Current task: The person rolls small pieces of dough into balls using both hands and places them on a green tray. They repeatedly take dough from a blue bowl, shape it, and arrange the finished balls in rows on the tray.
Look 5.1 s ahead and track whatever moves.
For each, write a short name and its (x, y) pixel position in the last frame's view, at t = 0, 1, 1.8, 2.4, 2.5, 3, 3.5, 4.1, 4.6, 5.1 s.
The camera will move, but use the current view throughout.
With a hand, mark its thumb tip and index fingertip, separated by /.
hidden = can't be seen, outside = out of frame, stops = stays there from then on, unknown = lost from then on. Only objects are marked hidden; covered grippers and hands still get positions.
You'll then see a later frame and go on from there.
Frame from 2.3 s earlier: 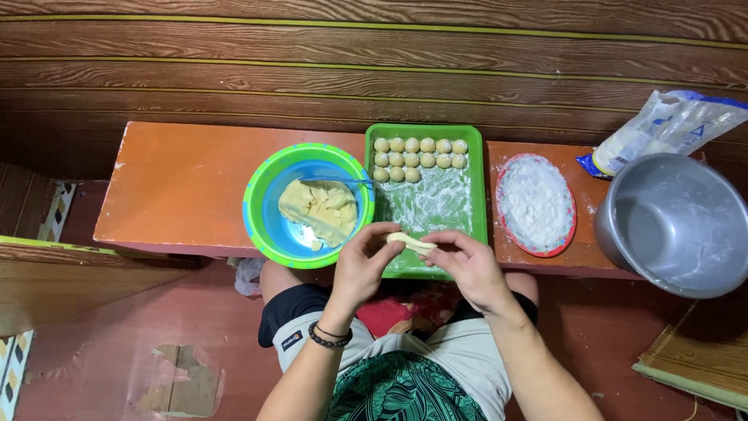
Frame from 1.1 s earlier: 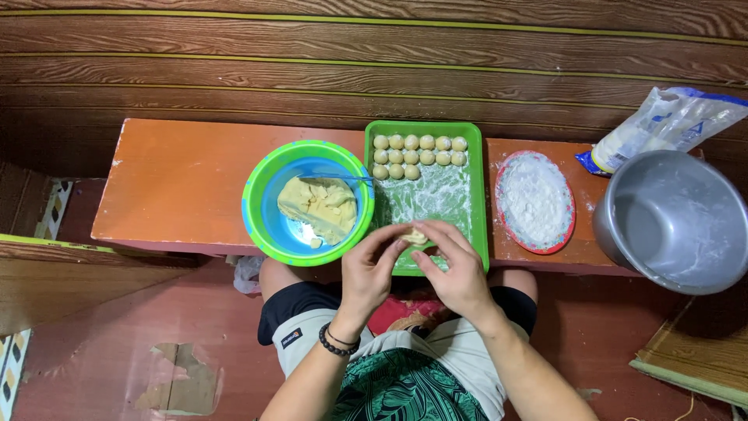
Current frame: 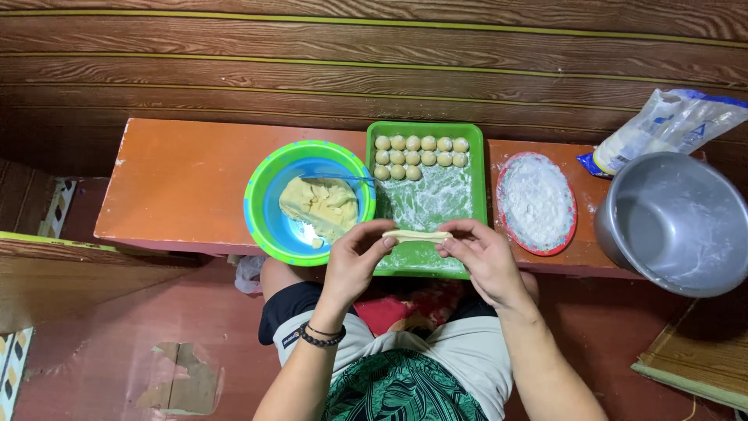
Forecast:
small piece of yellow dough: (416, 236) (416, 235) (419, 243) (421, 245) (423, 245) (421, 239) (422, 220) (407, 227) (420, 244) (419, 244)
left hand: (393, 238)/(392, 223) (404, 241)/(406, 227) (415, 254)/(413, 232) (414, 257)/(407, 222) (413, 256)/(408, 226) (400, 245)/(397, 227) (401, 242)/(392, 213) (409, 245)/(396, 219) (413, 248)/(410, 231) (404, 248)/(403, 230)
right hand: (445, 242)/(442, 224) (419, 256)/(422, 210) (434, 243)/(428, 228) (420, 257)/(426, 227) (419, 253)/(423, 229) (437, 248)/(438, 224) (438, 241)/(450, 207) (433, 268)/(443, 217) (421, 255)/(422, 236) (437, 249)/(432, 230)

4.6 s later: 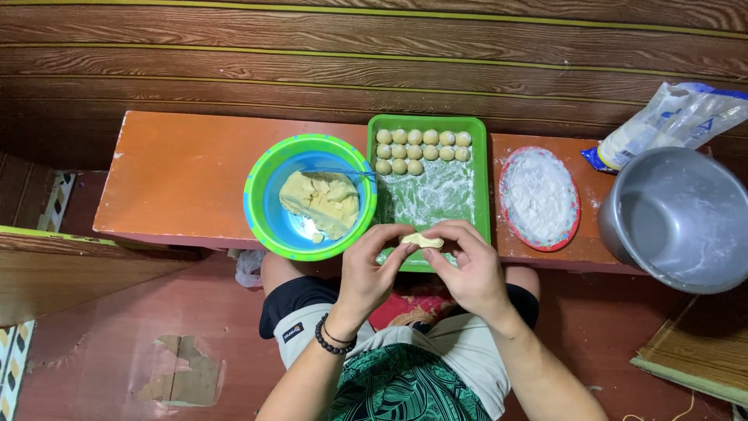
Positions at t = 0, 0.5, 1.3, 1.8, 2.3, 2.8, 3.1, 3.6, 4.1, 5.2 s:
small piece of yellow dough: (422, 241) (421, 240) (413, 215) (406, 222) (419, 241) (425, 245) (423, 250) (429, 251) (427, 248) (406, 218)
left hand: (415, 245)/(412, 228) (406, 245)/(405, 227) (397, 233)/(386, 207) (414, 241)/(394, 210) (414, 245)/(411, 228) (420, 257)/(421, 228) (418, 254)/(417, 233) (421, 256)/(421, 242) (408, 264)/(410, 244) (418, 239)/(400, 209)
right hand: (423, 252)/(424, 233) (439, 246)/(434, 227) (442, 240)/(442, 208) (427, 259)/(437, 211) (421, 249)/(419, 232) (426, 252)/(426, 226) (417, 265)/(417, 236) (430, 259)/(427, 238) (447, 252)/(447, 220) (418, 273)/(434, 207)

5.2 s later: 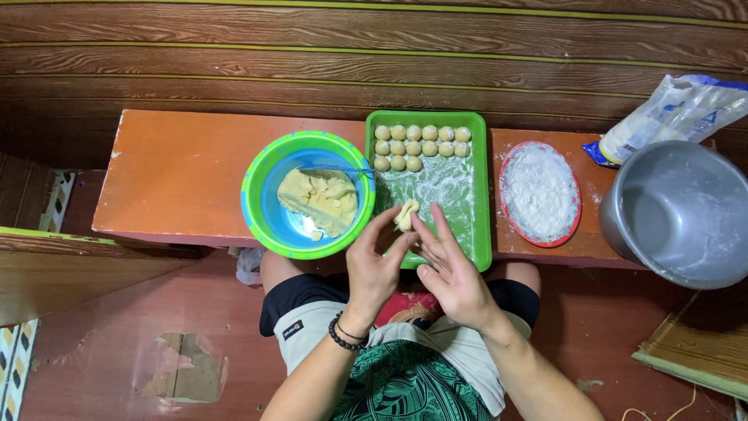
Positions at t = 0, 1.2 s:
small piece of yellow dough: (406, 215) (432, 243)
left hand: (417, 237)/(399, 206) (431, 256)/(435, 250)
right hand: (418, 271)/(434, 204) (430, 245)/(426, 229)

